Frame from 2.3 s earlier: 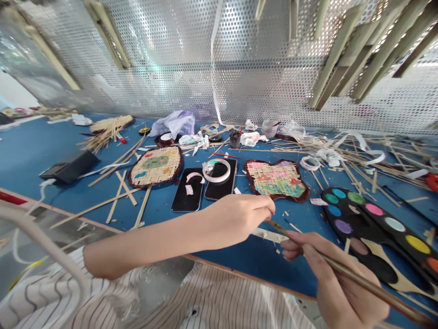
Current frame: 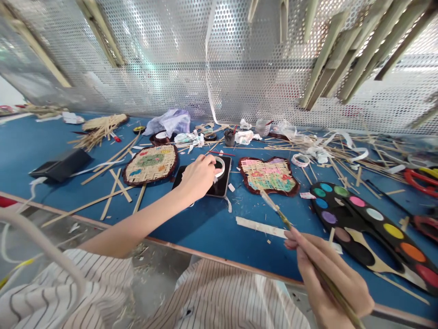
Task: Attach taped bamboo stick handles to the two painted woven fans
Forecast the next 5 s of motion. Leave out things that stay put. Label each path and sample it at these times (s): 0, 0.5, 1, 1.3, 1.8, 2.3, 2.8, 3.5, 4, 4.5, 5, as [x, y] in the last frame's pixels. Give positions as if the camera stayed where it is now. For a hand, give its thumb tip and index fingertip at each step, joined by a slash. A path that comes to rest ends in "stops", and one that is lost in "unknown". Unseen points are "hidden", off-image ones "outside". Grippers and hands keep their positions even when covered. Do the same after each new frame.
thin green bamboo stick: [301, 241] [306, 249] [308, 253] [306, 250] [307, 240] [310, 243] [312, 231] [311, 234] [310, 240] [307, 238] [308, 231]
left hand: [219, 169]/[215, 176] [239, 176]/[230, 159] [278, 249]/[285, 211] [273, 253]/[277, 220] [265, 258]/[274, 231] [258, 242]/[265, 218] [241, 218]/[258, 257] [237, 212]/[244, 210] [254, 229]/[261, 209] [272, 231]/[277, 204] [248, 188]/[248, 162]
right hand: [301, 251]/[289, 238] [308, 260]/[297, 243] [325, 268]/[316, 251] [321, 261]/[310, 242] [325, 250]/[312, 235] [325, 250]/[313, 237] [338, 244]/[321, 230] [336, 247]/[319, 234] [330, 246]/[315, 236] [322, 241]/[304, 232] [334, 244]/[318, 229]

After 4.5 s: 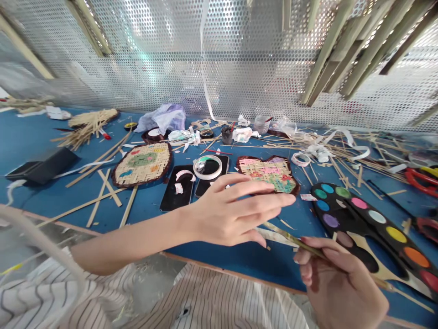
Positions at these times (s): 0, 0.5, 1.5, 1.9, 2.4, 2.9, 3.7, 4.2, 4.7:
thin green bamboo stick: [311, 249] [312, 241] [243, 223] [255, 220] [270, 216] [285, 213] [286, 220] [308, 211] [324, 221]
white tape roll: [207, 167] [207, 167] [207, 167] [207, 167] [208, 157] [222, 189] [219, 210] [233, 220] [238, 224]
left hand: [275, 244]/[279, 214] [248, 194]/[247, 166] [237, 200]/[243, 212] [203, 186]/[204, 185] [205, 161]/[207, 167] [189, 187]/[209, 202] [215, 215]/[233, 217] [249, 244]/[253, 240] [245, 230]/[262, 257]
right hand: [327, 253]/[309, 243] [340, 256]/[323, 239] unknown

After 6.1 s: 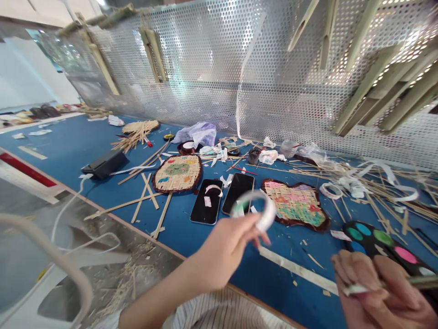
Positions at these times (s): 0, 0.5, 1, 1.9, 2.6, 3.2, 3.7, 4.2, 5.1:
thin green bamboo stick: [417, 283] [343, 243] [325, 242] [245, 226] [239, 240] [241, 241] [250, 247] [220, 209] [271, 229]
white tape roll: [253, 212] [225, 187] stops
short strip of white tape: [356, 290] [282, 237] [260, 235] [248, 215] [242, 232] [246, 234] [257, 242] [267, 237] [285, 226]
left hand: [253, 224]/[268, 229] [256, 213]/[259, 203] [260, 231]/[255, 245] [247, 245]/[245, 216] [240, 247]/[244, 228] [241, 256]/[249, 236] [244, 265]/[255, 229] [216, 222]/[212, 197] [279, 234]/[276, 234]
right hand: [358, 280]/[385, 305] [317, 264]/[327, 273] [303, 276]/[304, 273] [247, 254]/[244, 227] [254, 243]/[254, 230] [256, 242]/[250, 244] [267, 248]/[264, 253] unknown

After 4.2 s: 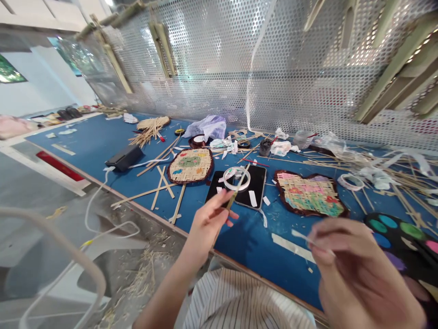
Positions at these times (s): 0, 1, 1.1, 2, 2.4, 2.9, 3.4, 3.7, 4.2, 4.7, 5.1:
thin green bamboo stick: [233, 196] [286, 215] [287, 215] [281, 213] [279, 210] [291, 210] [299, 223] [300, 227] [304, 237] [314, 246] [317, 251]
short strip of white tape: [282, 221] [300, 212] [300, 210] [286, 210] [273, 187] [276, 194] [287, 201] [289, 204] [291, 206] [296, 213] [295, 222]
left hand: [230, 208]/[225, 185] [294, 219]/[291, 220] [296, 219]/[292, 220] [283, 209]/[273, 227] [273, 194]/[280, 199] [280, 199]/[282, 204] [291, 208]/[295, 213] [290, 212]/[296, 218] [285, 216]/[297, 217] [287, 219]/[299, 219] [291, 223]/[297, 228]

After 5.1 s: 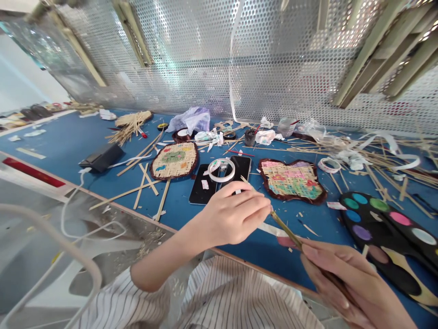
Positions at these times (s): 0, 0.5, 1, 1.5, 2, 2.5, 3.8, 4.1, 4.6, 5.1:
thin green bamboo stick: [289, 233] [290, 232] [289, 230] [291, 234] [293, 241] [292, 233] [285, 229] [289, 231] [292, 239] [292, 240]
short strip of white tape: [270, 207] [269, 208] [267, 208] [269, 213] [267, 216] hidden [273, 209] [277, 211] [281, 215] [281, 215]
left hand: [266, 209]/[272, 213] [270, 213]/[267, 215] [266, 201]/[269, 207] [264, 206]/[266, 216] [265, 212]/[264, 221] [271, 222]/[274, 213] [268, 206]/[285, 207] [271, 207]/[287, 208] [273, 211]/[291, 216] [273, 210]/[295, 216]
right hand: [297, 243]/[286, 251] [297, 239]/[298, 269] [303, 234]/[289, 252] [304, 238]/[292, 252] [309, 247]/[294, 255] [308, 256]/[289, 250] [290, 255]/[295, 241] [298, 257]/[303, 238] [299, 269]/[297, 259] [295, 274]/[297, 252]

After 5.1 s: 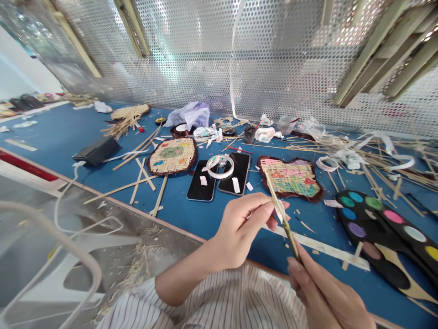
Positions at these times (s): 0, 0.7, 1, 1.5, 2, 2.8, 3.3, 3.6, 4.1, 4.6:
thin green bamboo stick: [289, 236] [291, 232] [289, 232] [291, 231] [291, 231] [293, 228] [291, 226] [289, 230] [288, 236] [289, 236]
left hand: [273, 206]/[294, 212] [279, 205]/[295, 209] [275, 204]/[288, 214] [275, 202]/[292, 205] [278, 205]/[285, 221] [279, 201]/[283, 223] [274, 198]/[275, 222] [273, 197]/[270, 222] [272, 201]/[275, 225] [273, 202]/[285, 222]
right hand: [292, 269]/[295, 247] [295, 263]/[302, 242] [291, 264]/[277, 245] [291, 263]/[301, 245] [298, 262]/[291, 245] [306, 262]/[299, 239] [307, 263]/[300, 237] [299, 260]/[292, 238] [290, 272]/[286, 251] [301, 267]/[285, 245]

